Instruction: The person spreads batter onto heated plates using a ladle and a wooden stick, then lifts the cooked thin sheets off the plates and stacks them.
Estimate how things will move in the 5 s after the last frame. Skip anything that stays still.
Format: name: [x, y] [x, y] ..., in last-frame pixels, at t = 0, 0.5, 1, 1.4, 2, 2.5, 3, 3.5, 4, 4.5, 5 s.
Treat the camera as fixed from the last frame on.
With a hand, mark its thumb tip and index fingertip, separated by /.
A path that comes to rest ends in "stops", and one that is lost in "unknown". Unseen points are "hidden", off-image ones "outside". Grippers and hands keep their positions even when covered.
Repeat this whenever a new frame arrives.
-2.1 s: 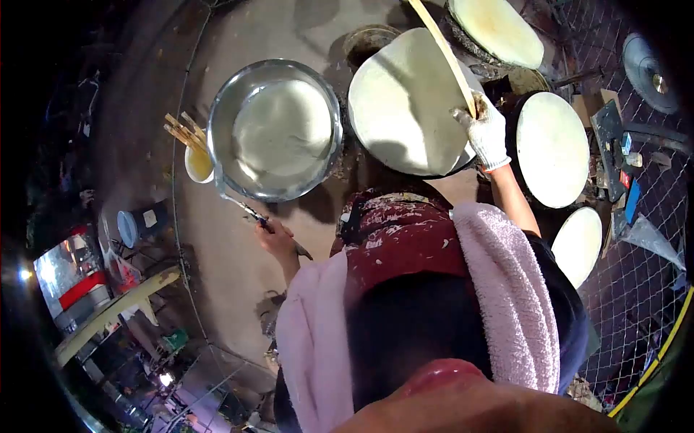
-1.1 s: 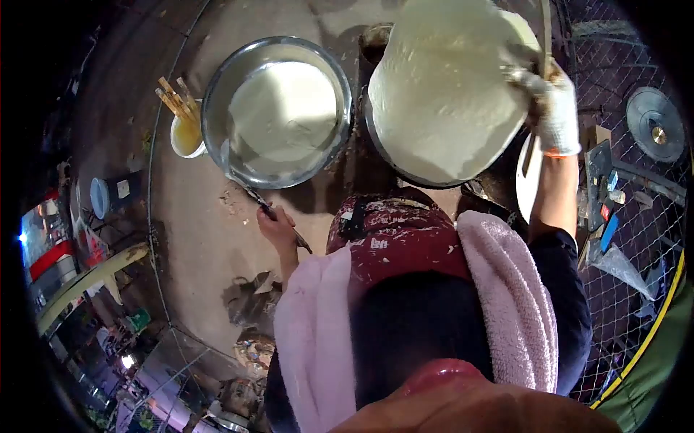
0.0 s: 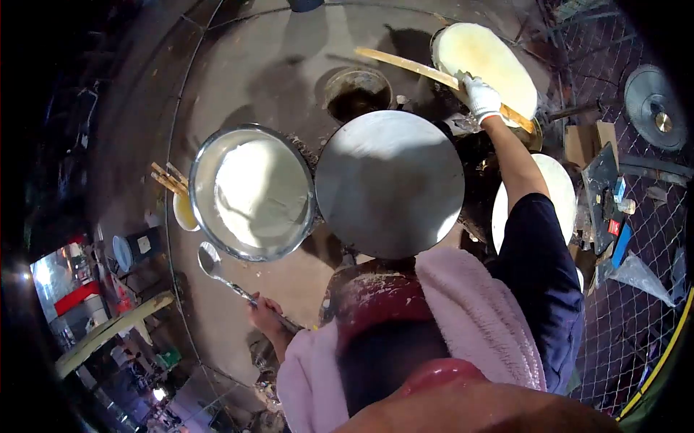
metal ladle: [236, 289] [258, 231] [274, 213] [281, 257] [134, 277] [156, 186] [386, 165] [369, 146] [314, 170] [291, 198] [282, 218]
long flat wooden stick: [447, 80] [381, 170] [346, 264] [318, 284] [273, 276] [368, 268] [450, 201] [436, 186] [416, 180] [423, 169] [434, 155]
left hand: [260, 294]/[258, 289] [258, 250]/[257, 250] [272, 225]/[269, 229] [280, 263]/[286, 271] [142, 287]/[151, 295] [168, 203]/[178, 207] [380, 171]/[387, 183] [376, 180]/[369, 173] [315, 204]/[316, 204] [300, 224]/[302, 227] [296, 242]/[299, 245]
right hand: [467, 86]/[467, 81] [416, 222]/[425, 205] [356, 316]/[372, 300] [335, 324]/[341, 320] [317, 340]/[319, 326] [360, 318]/[376, 305] [441, 260]/[455, 246] [432, 228]/[431, 221] [425, 221]/[431, 215] [442, 208]/[443, 202] [448, 192]/[445, 183]

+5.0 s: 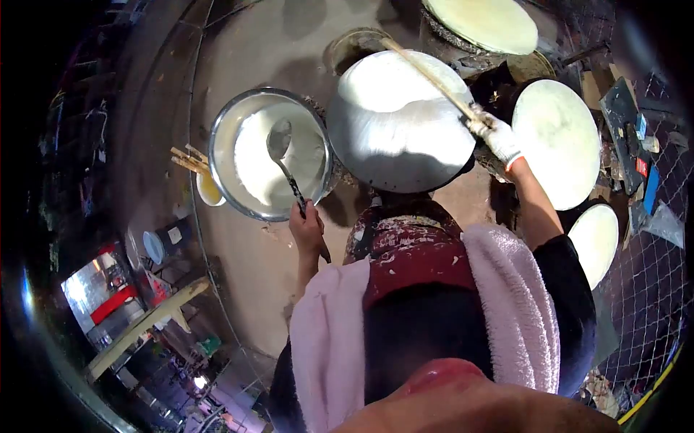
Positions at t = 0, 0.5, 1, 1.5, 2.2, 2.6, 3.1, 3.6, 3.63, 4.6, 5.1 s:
metal ladle: [292, 181] [293, 183] [323, 152] [357, 205] [237, 236] [269, 235] [305, 237] [315, 242] [316, 240] [399, 131] [376, 163]
long flat wooden stick: [447, 93] [416, 106] [409, 120] [428, 173] [373, 180] [426, 185] [431, 185] [459, 108] [454, 112] [455, 179] [395, 197]
left hand: [309, 201]/[313, 204] [307, 200]/[306, 202] [319, 181]/[315, 179] [340, 230]/[337, 226] [255, 252]/[256, 253] [288, 253]/[289, 254] [326, 259]/[327, 257] [337, 259]/[336, 257] [338, 258]/[337, 256] [405, 136]/[402, 139] [374, 173]/[378, 177]
right hand: [467, 132]/[463, 122] [457, 129]/[449, 120] [455, 136]/[444, 128] [432, 211]/[426, 213] [374, 200]/[381, 203] [422, 202]/[429, 204] [458, 206]/[462, 197] [462, 118]/[469, 102] [457, 121]/[464, 104] [449, 219]/[452, 208] [398, 216]/[399, 208]

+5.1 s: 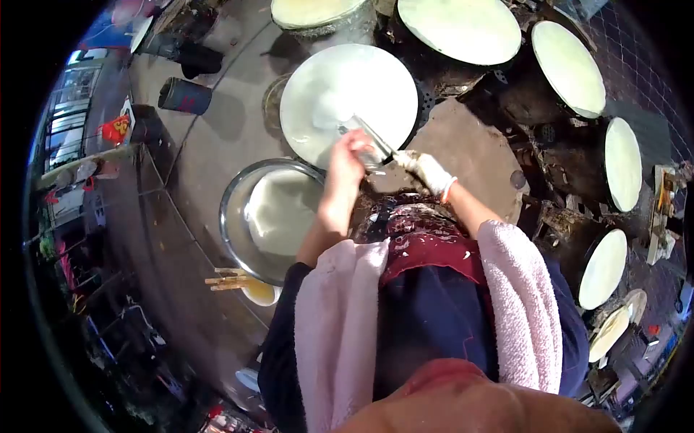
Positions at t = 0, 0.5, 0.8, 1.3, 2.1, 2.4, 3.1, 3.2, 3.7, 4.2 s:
metal ladle: [345, 130] [304, 113] [428, 100] [604, 124] [653, 198] [656, 222] [659, 271] [659, 272] [660, 272] [662, 265]
long flat wooden stick: [388, 150] [406, 152] [471, 195] [588, 231] [576, 307] [556, 323] [581, 332] [597, 323] [603, 318] [611, 329]
left hand: [351, 138]/[356, 139] [304, 131]/[313, 132] [412, 127]/[427, 136] [587, 127]/[601, 143] [650, 186]/[650, 201] [655, 210]/[653, 220] [661, 258]/[658, 273] [660, 260]/[657, 275] [663, 262]/[659, 275] [665, 254]/[661, 267]
right hand: [403, 160]/[400, 157] [428, 173]/[430, 159] [481, 215]/[490, 199] [569, 254]/[575, 257] [560, 317]/[557, 326] [538, 327]/[532, 338] [571, 334]/[569, 334] [585, 327]/[579, 331] [588, 329]/[596, 336] [595, 347]/[599, 350]

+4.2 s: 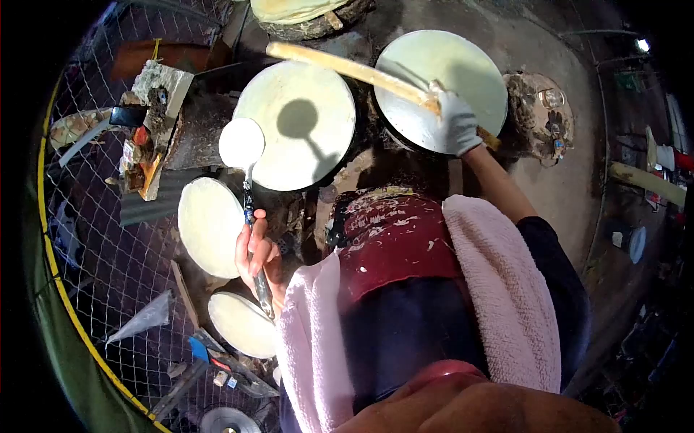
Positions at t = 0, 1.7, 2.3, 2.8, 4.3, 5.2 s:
metal ladle: [248, 198] [213, 215] [261, 254] [390, 330] [475, 313] [508, 398]
long flat wooden stick: [390, 84] hidden outside [353, 28] [466, 292] [462, 294]
thin round cooked sheet: [441, 89] outside outside stops
left hand: [241, 228]/[258, 210] [218, 240]/[228, 228] [276, 286]/[276, 260] [408, 334]/[403, 322] [477, 312]/[477, 308] [507, 400]/[506, 397]

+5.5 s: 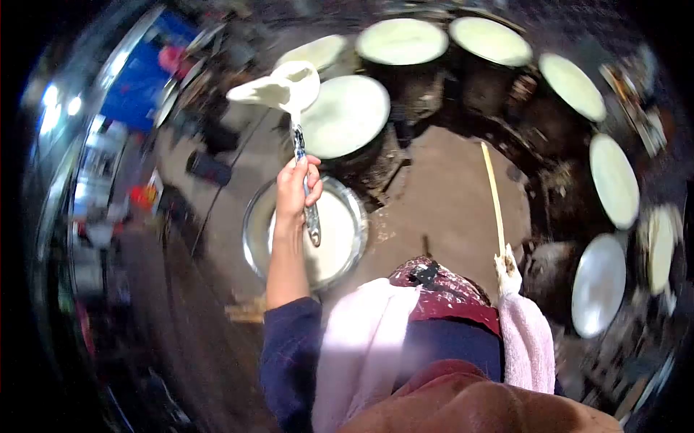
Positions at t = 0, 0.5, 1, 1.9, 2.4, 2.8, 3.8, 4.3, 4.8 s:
metal ladle: [298, 141] [569, 253] [607, 323] [620, 226] [603, 207] [594, 216] [601, 237] [560, 272] [574, 179]
long flat wooden stick: [498, 214] [547, 328] [588, 354] [595, 313] [599, 328] [598, 330] [599, 304] [577, 334] [567, 276]
left hand: [303, 158]/[316, 162] [561, 246]/[559, 259] [601, 329]/[597, 328] [609, 230]/[605, 231] [592, 219]/[589, 220] [584, 229]/[579, 230] [586, 238]/[585, 231] [542, 267]/[542, 260] [559, 189]/[557, 189]
right hand: [498, 261]/[508, 248] [516, 347]/[524, 348] [561, 362]/[568, 372] [571, 320]/[571, 325] [580, 340]/[580, 341] [580, 342]/[581, 341] [585, 331]/[587, 327] [560, 354]/[557, 345] [560, 274]/[551, 278]

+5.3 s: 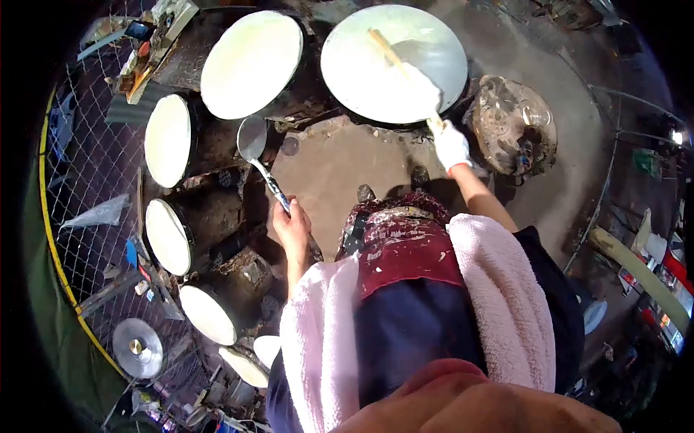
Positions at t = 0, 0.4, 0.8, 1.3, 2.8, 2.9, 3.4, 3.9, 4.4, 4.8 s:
metal ladle: [273, 185] [312, 174] [334, 160] [338, 158] [383, 85] [372, 94] [382, 104] [341, 113] [242, 219] [189, 224]
long flat wooden stick: [421, 92] [438, 101] [458, 92] [427, 49] [434, 98] [444, 97] [422, 108] [421, 128] [366, 83] [337, 73]
left hand: [295, 199]/[296, 199] [337, 193]/[336, 192] [362, 185]/[359, 184] [367, 181]/[365, 180] [395, 100]/[396, 103] [384, 105]/[384, 110] [396, 110]/[392, 108] [331, 144]/[348, 136] [245, 233]/[256, 224] [192, 238]/[200, 229]
right hand: [431, 125]/[442, 130] [458, 125]/[467, 129] [482, 115]/[483, 105] [461, 82]/[461, 67] [446, 131]/[441, 128] [458, 122]/[460, 113] [439, 153]/[436, 150] [445, 148]/[444, 133] [399, 113]/[405, 89] [356, 95]/[363, 77]

